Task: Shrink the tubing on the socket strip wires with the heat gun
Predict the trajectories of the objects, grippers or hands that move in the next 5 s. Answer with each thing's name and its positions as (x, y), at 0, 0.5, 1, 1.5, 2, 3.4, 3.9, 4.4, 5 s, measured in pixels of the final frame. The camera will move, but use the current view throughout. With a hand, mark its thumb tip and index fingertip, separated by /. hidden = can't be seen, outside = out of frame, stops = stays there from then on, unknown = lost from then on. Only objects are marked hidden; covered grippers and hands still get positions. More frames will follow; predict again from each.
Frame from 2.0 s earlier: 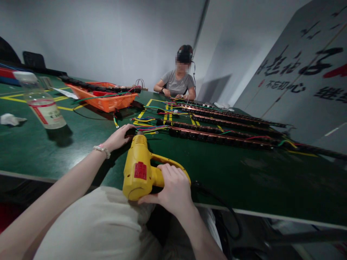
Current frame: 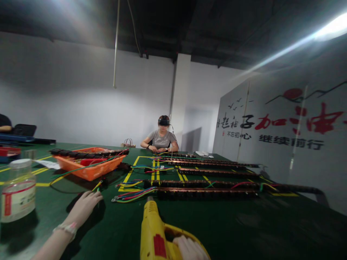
yellow heat gun: hidden hidden hidden (167, 249) (176, 250) (144, 258) (168, 242) (164, 245) (135, 259)
black connector with yellow-green wire: (100, 185) (99, 187) (83, 203) (83, 210) (82, 207) stops
left hand: (94, 200)/(104, 199) (93, 198)/(105, 194) (113, 197)/(119, 195) (129, 221)/(138, 205) (125, 210)/(129, 200) (132, 199)/(132, 198) (132, 199)/(133, 196) (133, 206)/(137, 197) (127, 209)/(135, 197)

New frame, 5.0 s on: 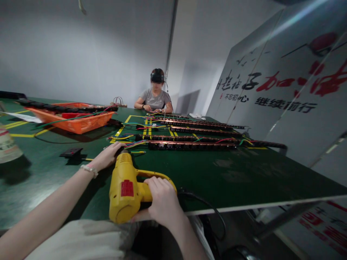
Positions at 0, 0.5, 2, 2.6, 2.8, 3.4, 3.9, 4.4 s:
yellow heat gun: (127, 186) (141, 180) (125, 181) (135, 180) (141, 178) (154, 172) (132, 182) (128, 184)
right hand: (134, 206)/(143, 186) (151, 196)/(154, 181) (112, 224)/(125, 170) (127, 220)/(135, 169) (134, 216)/(141, 167) (144, 206)/(157, 160) (120, 221)/(135, 168) (115, 228)/(130, 169)

